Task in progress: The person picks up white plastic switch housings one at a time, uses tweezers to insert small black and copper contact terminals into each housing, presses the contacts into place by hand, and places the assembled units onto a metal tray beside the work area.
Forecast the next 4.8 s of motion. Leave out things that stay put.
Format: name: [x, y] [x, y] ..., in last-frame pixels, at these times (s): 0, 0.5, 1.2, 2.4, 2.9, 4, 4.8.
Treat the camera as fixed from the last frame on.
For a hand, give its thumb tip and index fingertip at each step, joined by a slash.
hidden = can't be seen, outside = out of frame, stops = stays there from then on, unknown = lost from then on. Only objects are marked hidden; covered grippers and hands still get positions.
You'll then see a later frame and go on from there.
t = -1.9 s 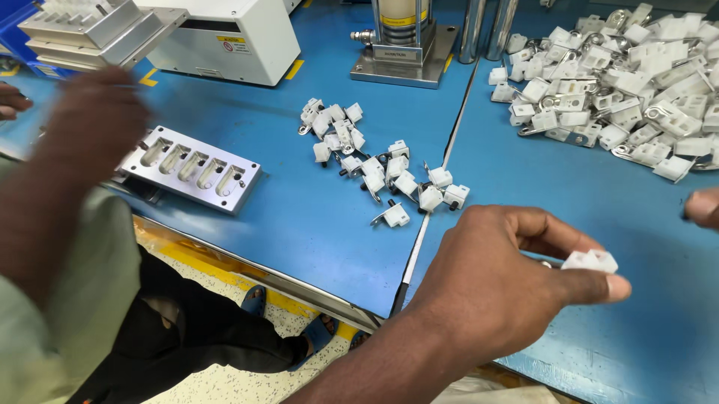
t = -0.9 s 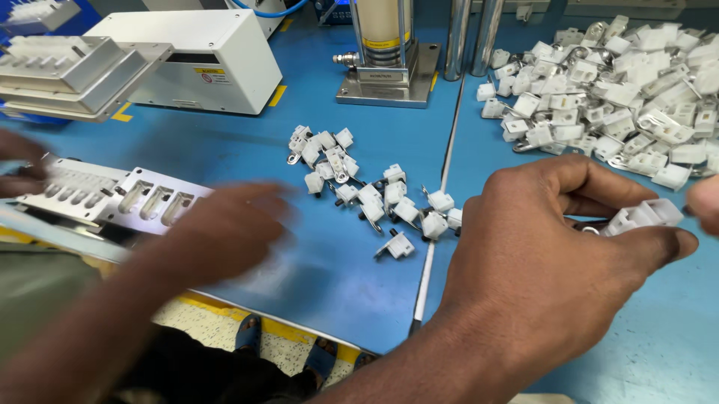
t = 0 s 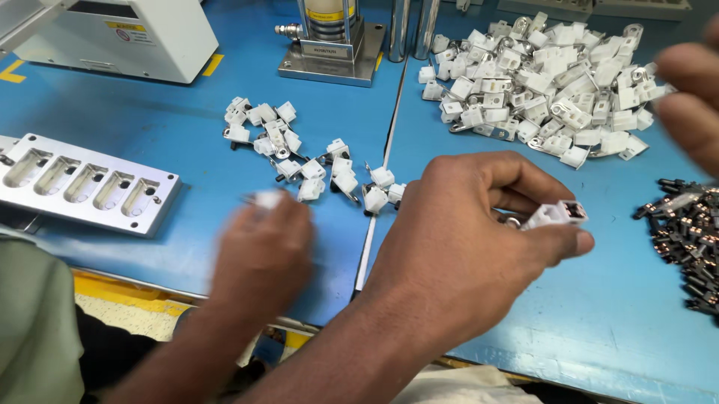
white plastic switch housing: hidden hidden [603, 197] [550, 223] [526, 244] [552, 224] [572, 207]
black tweezers with silver end: [637, 170] [612, 191] [648, 183] [693, 200] [595, 254] [677, 177] [673, 156]
black and copper contact terminal: hidden hidden hidden [574, 218] hidden [573, 221] [595, 200]
left hand: [586, 245]/[560, 221] [583, 236]/[554, 222] [532, 214]/[517, 184] [584, 244]/[574, 219] [567, 258]/[562, 233] [577, 258]/[557, 238] [608, 231]/[579, 212]
right hand: [718, 71]/[663, 68] [706, 131]/[626, 129] [599, 190]/[592, 189] [613, 216]/[619, 221] [581, 242]/[581, 260] outside/[646, 149] outside/[646, 113]

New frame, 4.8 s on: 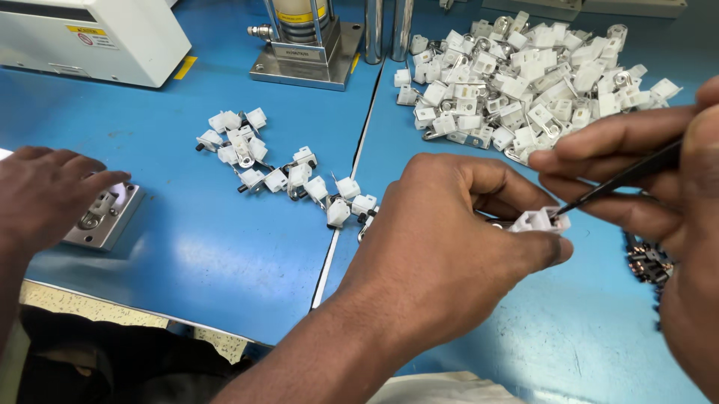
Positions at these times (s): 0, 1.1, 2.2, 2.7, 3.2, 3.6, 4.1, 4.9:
white plastic switch housing: [537, 222] hidden hidden [406, 232] stops
white plastic switch housing: hidden [526, 238] hidden [399, 284] [401, 290] [391, 296] [394, 308] [399, 297]
black tweezers with silver end: [635, 174] [602, 235] hidden hidden hidden hidden hidden hidden
left hand: [564, 253]/[541, 229] [600, 139]/[601, 101] [540, 224]/[543, 199] [421, 292]/[410, 278] [418, 304]/[405, 293] [406, 291]/[385, 282] [402, 303]/[396, 306] [409, 310]/[401, 302]
right hand: [706, 118]/[612, 125] [536, 252]/[556, 240] [520, 205]/[510, 170] [509, 235]/[513, 234] [510, 247]/[511, 252] outside outside [569, 293]/[544, 308]

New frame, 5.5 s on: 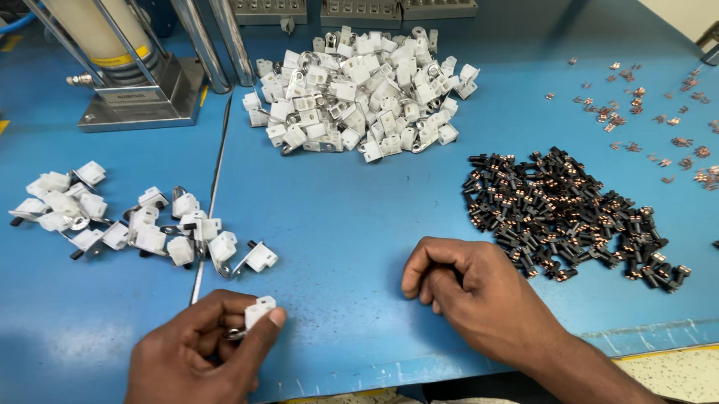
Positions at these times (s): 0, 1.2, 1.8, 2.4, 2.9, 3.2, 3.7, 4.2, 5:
white plastic switch housing: [257, 312] [225, 382] [268, 308] [139, 308] [37, 308] outside [292, 302] [319, 328] [310, 287]
black tweezers with silver end: hidden hidden hidden [493, 256] [328, 244] [440, 234] [512, 159] [490, 162] [486, 164]
black tweezers: hidden [134, 300] [315, 269] [447, 247] outside outside stops
left hand: [274, 316]/[261, 317] outside/[243, 394] [282, 318]/[294, 298] [356, 294]/[361, 305] outside outside/[4, 288] [319, 298]/[336, 309] [345, 340]/[341, 345] [329, 315]/[325, 292]
right hand: [435, 284]/[412, 293] [178, 296]/[184, 281] [479, 190]/[474, 184] [447, 267]/[462, 258] [273, 256]/[296, 274] [400, 244]/[408, 260] [479, 188]/[481, 183] [476, 182]/[477, 173] [452, 201]/[470, 204]

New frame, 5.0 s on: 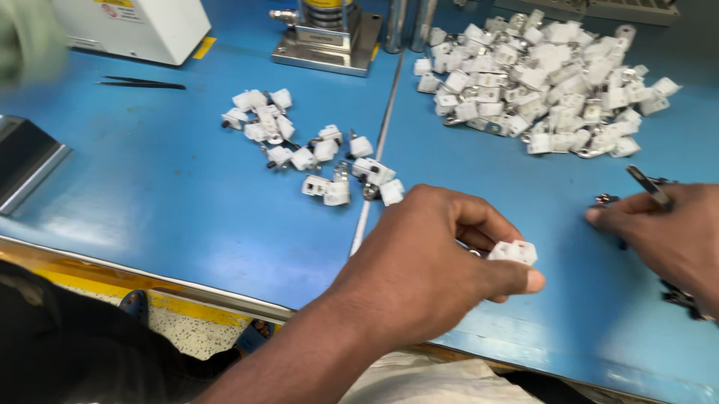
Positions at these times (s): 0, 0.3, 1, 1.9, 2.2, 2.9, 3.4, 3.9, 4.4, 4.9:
white plastic switch housing: [510, 254] [549, 266] [501, 230] [453, 238] [452, 211] [507, 227] [484, 258] hidden hidden hidden
white plastic switch housing: hidden hidden hidden hidden hidden hidden hidden hidden [515, 187] [537, 193]
black tweezers with silver end: [654, 191] [686, 186] [651, 252] [606, 192] [573, 145] [609, 171] [662, 185] [581, 209] [569, 244] [686, 209]
black and copper contact terminal: hidden [585, 204] [518, 229] [478, 214] [467, 210] [528, 227] hidden hidden hidden hidden
black and copper contact terminal: hidden hidden hidden hidden hidden hidden hidden hidden [529, 248] [586, 180]
left hand: [540, 285]/[515, 264] [587, 300]/[551, 271] [524, 264]/[508, 239] [479, 264]/[459, 259] [471, 241]/[459, 223] [535, 262]/[513, 239] [508, 275]/[487, 266] [497, 185]/[505, 159] [513, 208]/[507, 189] [550, 226]/[514, 202]
right hand: [596, 218]/[614, 226] [582, 207]/[600, 216] [628, 199]/[600, 204] [598, 169]/[593, 168] [550, 136]/[542, 138] [683, 95]/[611, 105] [685, 155]/[626, 162] [554, 233]/[563, 224] [532, 261]/[537, 250] [591, 177]/[587, 183]

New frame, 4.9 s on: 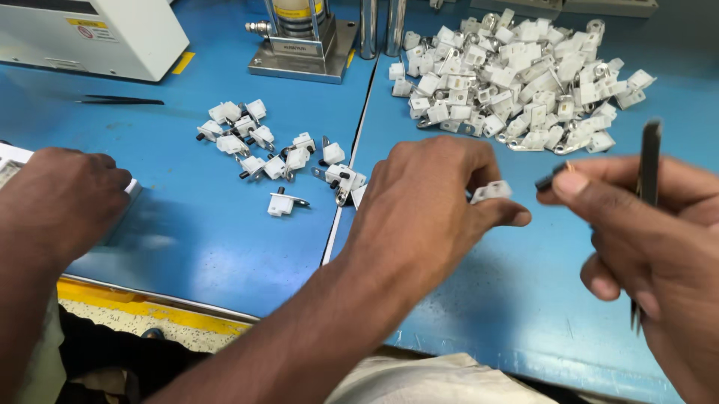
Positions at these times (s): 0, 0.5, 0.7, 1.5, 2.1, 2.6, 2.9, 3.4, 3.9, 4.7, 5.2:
white plastic switch housing: [490, 193] [445, 208] [488, 215] [415, 226] [367, 211] [327, 199] hidden hidden hidden hidden hidden
white plastic switch housing: hidden hidden hidden [515, 134] [466, 202] [502, 275] [505, 248] [470, 229] [490, 201] [465, 183] [470, 178]
black tweezers with silver end: [647, 202] [581, 262] [625, 157] [547, 130] [534, 196] [639, 222] [679, 192] [607, 220] [605, 150] [542, 150] [539, 145]
black and copper contact terminal: [550, 177] [470, 201] [515, 209] hidden hidden hidden hidden hidden hidden hidden hidden
black and copper contact terminal: hidden hidden hidden hidden hidden [594, 220] [577, 211] [496, 221] [517, 198] [493, 192] hidden
left hand: [515, 225]/[482, 202] [497, 226]/[476, 199] [522, 244]/[503, 219] [436, 244]/[428, 226] [422, 231]/[421, 187] [533, 308]/[507, 284] [534, 276]/[511, 249] [504, 254]/[483, 230] [529, 237]/[508, 207] [504, 216]/[485, 199] [509, 213]/[486, 196]
right hand: [553, 174]/[554, 180] [561, 196]/[548, 198] [678, 87]/[603, 92] [527, 140]/[543, 137] [507, 221]/[505, 231] [591, 242]/[620, 241] [584, 202]/[596, 215] [552, 227]/[547, 216] [671, 122]/[612, 122] [605, 120]/[572, 113] [578, 73]/[559, 85]

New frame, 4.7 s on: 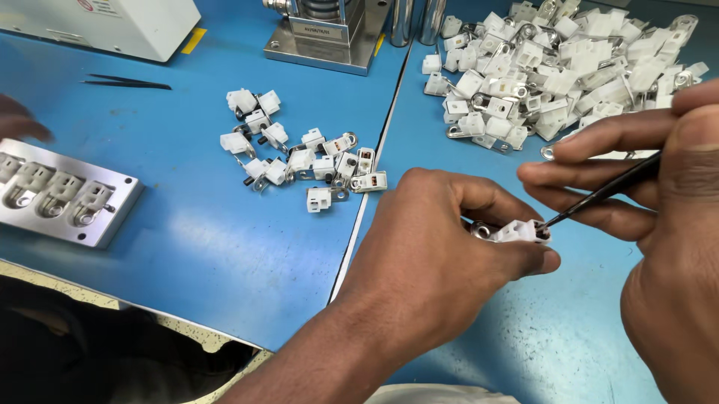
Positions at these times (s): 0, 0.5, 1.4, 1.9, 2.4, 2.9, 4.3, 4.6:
white plastic switch housing: [517, 233] [526, 231] [353, 189] [297, 175] stops
white plastic switch housing: hidden hidden [486, 111] [538, 295] [541, 282] [491, 265] [526, 256] [368, 236]
black tweezers with silver end: [612, 187] [630, 206] [527, 94] [696, 233] [708, 234] [644, 199] [672, 172] [538, 118]
black and copper contact terminal: hidden hidden hidden [642, 248] [575, 254] [542, 242] hidden hidden
left hand: [555, 267]/[528, 235] [563, 267]/[531, 233] [384, 212]/[369, 194] [561, 328]/[532, 304] [563, 321]/[542, 293] [504, 297]/[499, 271] [549, 289]/[524, 262] [393, 252]/[381, 233]
right hand: [716, 168]/[658, 144] outside/[665, 122] [486, 139]/[514, 128] [645, 263]/[661, 247] [594, 272]/[629, 260] [553, 259]/[595, 252] [677, 158]/[610, 156] [511, 149]/[548, 130]

